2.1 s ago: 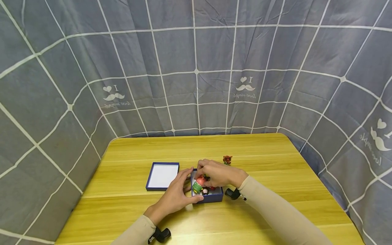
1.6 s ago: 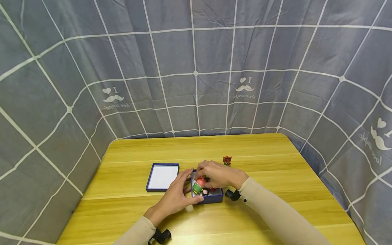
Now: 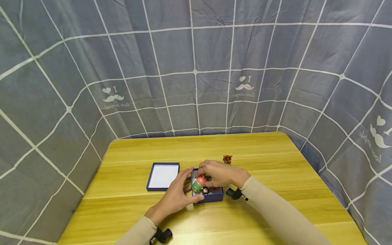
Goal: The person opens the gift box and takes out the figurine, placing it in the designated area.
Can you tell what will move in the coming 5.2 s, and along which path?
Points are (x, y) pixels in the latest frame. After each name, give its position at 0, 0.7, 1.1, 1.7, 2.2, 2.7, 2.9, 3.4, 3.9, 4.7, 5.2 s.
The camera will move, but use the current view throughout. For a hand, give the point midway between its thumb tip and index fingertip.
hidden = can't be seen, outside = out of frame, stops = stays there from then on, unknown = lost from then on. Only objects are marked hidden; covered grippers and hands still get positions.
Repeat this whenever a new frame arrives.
pink and green pig figurine: (199, 183) (200, 180) (201, 178) (205, 176) (206, 174) (206, 174) (206, 173) (207, 169) (211, 166) (221, 158) (230, 154)
right hand: (197, 182) (198, 180) (200, 178) (202, 176) (204, 173) (203, 173) (202, 172) (204, 167) (207, 164) (218, 157) (227, 152)

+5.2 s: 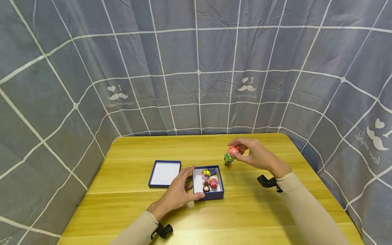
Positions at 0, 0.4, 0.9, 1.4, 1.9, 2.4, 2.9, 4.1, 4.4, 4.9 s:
pink and green pig figurine: (232, 154) (240, 152) (243, 151) (245, 154) (244, 156) (243, 157) (243, 158) (240, 160) stops
right hand: (229, 152) (236, 149) (240, 150) (242, 153) (241, 155) (241, 156) (240, 157) (238, 159) stops

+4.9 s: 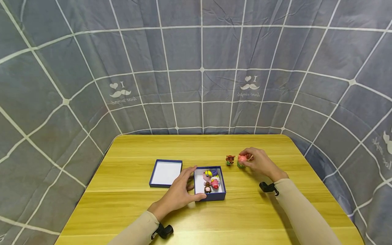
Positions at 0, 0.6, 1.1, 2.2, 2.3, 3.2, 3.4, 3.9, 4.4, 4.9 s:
right hand: (238, 160) (239, 160) (239, 160) (234, 152) (232, 153) (216, 165) (213, 169) (208, 174) (205, 174) (204, 177)

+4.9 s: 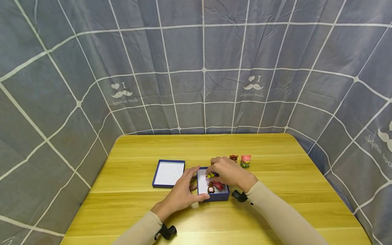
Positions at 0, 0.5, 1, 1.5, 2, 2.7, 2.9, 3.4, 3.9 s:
yellow and blue figurine: (213, 175) (212, 175) (212, 173) (213, 172) (213, 172) (215, 170) (215, 168) (218, 165) (221, 162)
right hand: (206, 179) (207, 178) (207, 176) (208, 174) (208, 173) (212, 170) (212, 168) (215, 165) (219, 161)

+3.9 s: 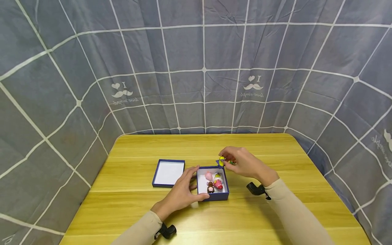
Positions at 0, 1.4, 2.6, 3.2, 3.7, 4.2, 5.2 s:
yellow and blue figurine: (221, 161) (239, 154) (257, 154) (261, 158) (260, 161) stops
right hand: (219, 161) (238, 153) (256, 153) (260, 157) (260, 159) stops

